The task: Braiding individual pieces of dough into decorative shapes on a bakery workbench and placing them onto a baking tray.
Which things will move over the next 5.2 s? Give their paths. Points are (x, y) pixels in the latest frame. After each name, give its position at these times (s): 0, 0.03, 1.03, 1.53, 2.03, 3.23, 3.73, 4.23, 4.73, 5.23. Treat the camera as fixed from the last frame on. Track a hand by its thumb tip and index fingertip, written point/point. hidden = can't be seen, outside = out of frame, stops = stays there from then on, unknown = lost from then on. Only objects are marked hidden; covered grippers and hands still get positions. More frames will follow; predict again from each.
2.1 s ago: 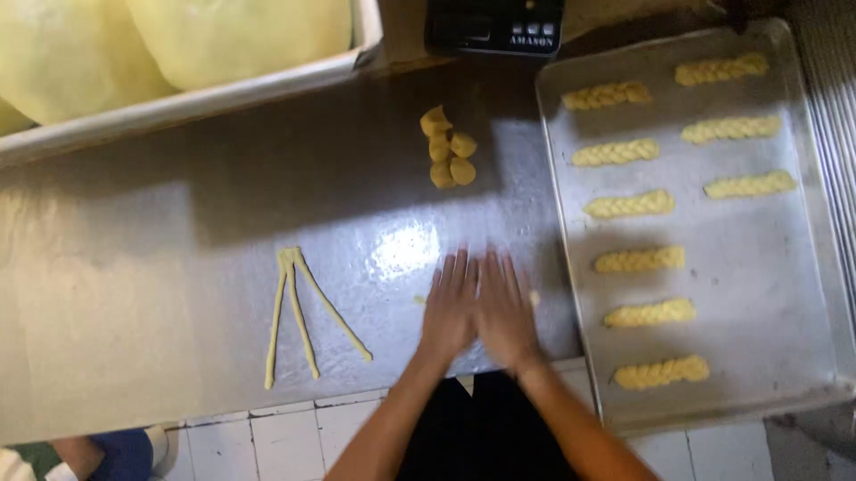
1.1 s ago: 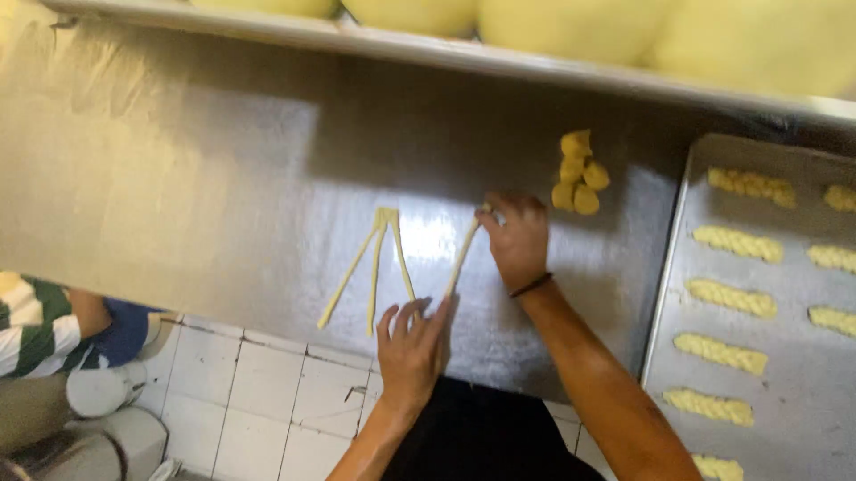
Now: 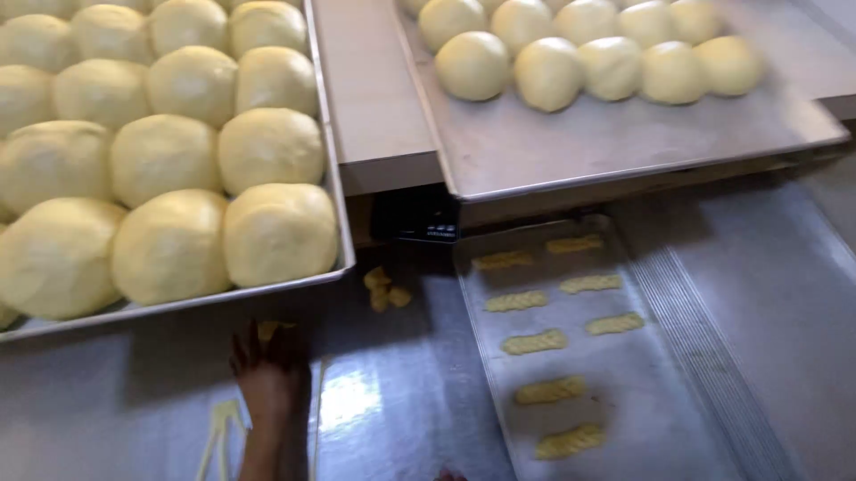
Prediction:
dough piece: hidden hidden (417, 422) (439, 430) (416, 403) (381, 425) stops
dough piece: (273, 330) (269, 334) (283, 331) (283, 331) (283, 331) (353, 333) (422, 362) (432, 342) hidden hidden
left hand: (297, 345)/(287, 323) (301, 347)/(291, 323) (368, 435)/(374, 417) (430, 469)/(414, 423) (358, 441)/(362, 406) outside (367, 477)/(363, 450) (413, 365)/(416, 327) (423, 375)/(407, 347) (426, 406)/(404, 365)

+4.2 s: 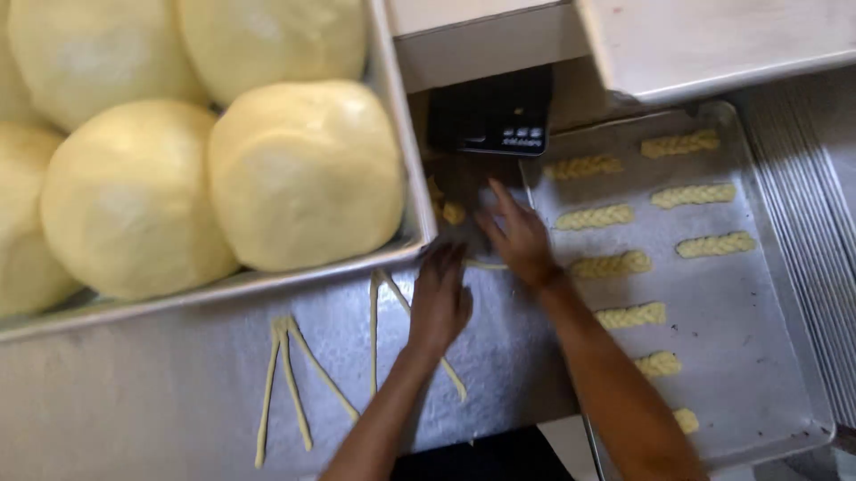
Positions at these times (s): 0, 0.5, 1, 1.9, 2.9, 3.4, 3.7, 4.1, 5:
three-strand dough braid: (292, 381) (292, 381) (292, 381) (292, 381) (281, 382) (278, 354) (271, 346) (281, 350) (284, 355)
dough piece: (484, 265) hidden hidden (392, 345) (376, 356) stops
left hand: (463, 289)/(466, 249) (472, 296)/(454, 267) (475, 327)/(452, 286) (422, 407)/(414, 406) (222, 424)/(216, 420) (268, 416)/(254, 383) (210, 383)/(199, 371) (246, 384)/(241, 374) (303, 419)/(273, 397)
right hand: (487, 226)/(494, 184) (487, 284)/(496, 254) (469, 320)/(471, 281) (386, 283)/(368, 280) (327, 396)/(336, 389) (357, 366)/(366, 369) (284, 346)/(294, 341) (347, 358)/(347, 338) (327, 357)/(336, 350)

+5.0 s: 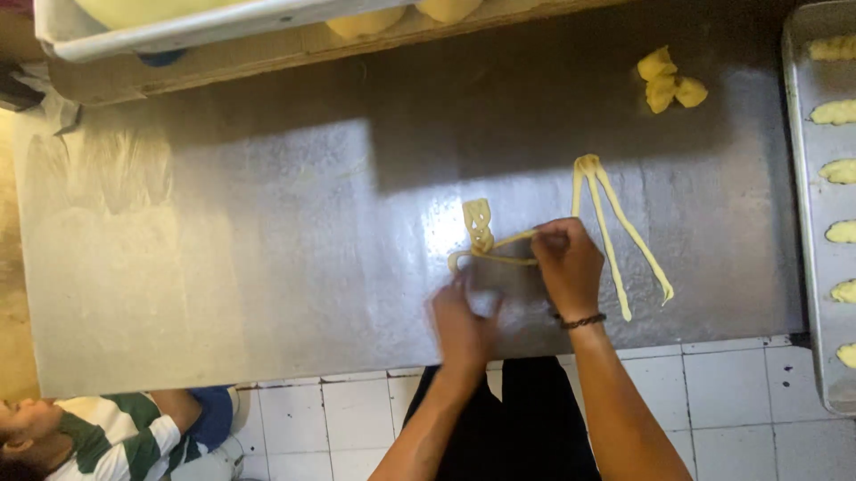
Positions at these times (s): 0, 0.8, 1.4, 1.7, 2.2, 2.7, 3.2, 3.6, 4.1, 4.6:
three-strand dough braid: (480, 238) (480, 242) (480, 245) (482, 242) (479, 235) (472, 240) (459, 259) (775, 245) outside outside
left hand: (504, 302)/(478, 276) (507, 319)/(505, 288) (489, 293)/(487, 290) (471, 296)/(463, 288) (498, 283)/(490, 280) (476, 286)/(466, 294) (479, 280)/(460, 277) (778, 265)/(765, 213) outside outside
right hand: (533, 242)/(542, 236) (506, 282)/(506, 266) (498, 282)/(496, 270) (497, 302)/(481, 285) (622, 309)/(612, 284) (554, 232)/(533, 209) (484, 243)/(482, 230) outside outside outside

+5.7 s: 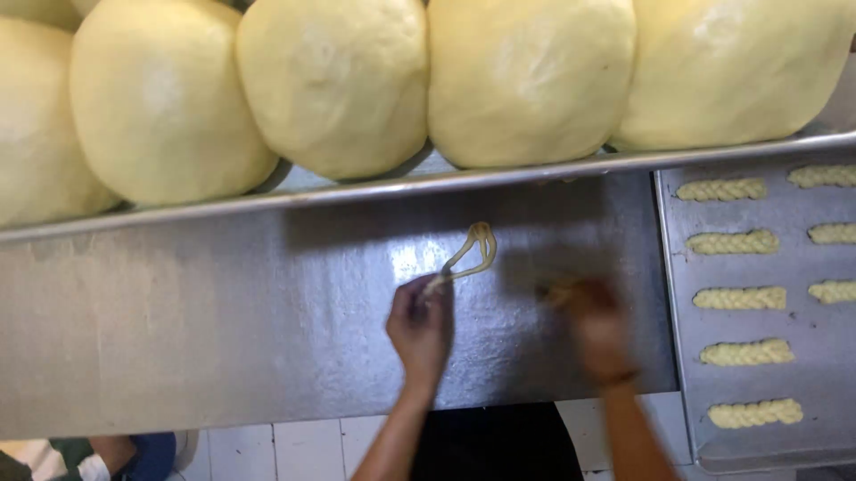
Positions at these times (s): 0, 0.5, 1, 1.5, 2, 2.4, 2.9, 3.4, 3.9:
left hand: (443, 287)/(434, 279) (453, 296)/(442, 270) (485, 294)/(479, 267) (440, 261)/(434, 252) (458, 297)/(445, 279) (494, 299)/(492, 286) (468, 294)/(467, 287) (490, 315)/(484, 303) (509, 313)/(501, 290)
right hand: (567, 295)/(561, 279) (530, 232)/(537, 223) (554, 250)/(562, 230) (464, 303)/(475, 274) (500, 281)/(509, 272) (525, 279)/(534, 263) (501, 311)/(497, 295) (509, 308)/(494, 291) (602, 308)/(588, 294)

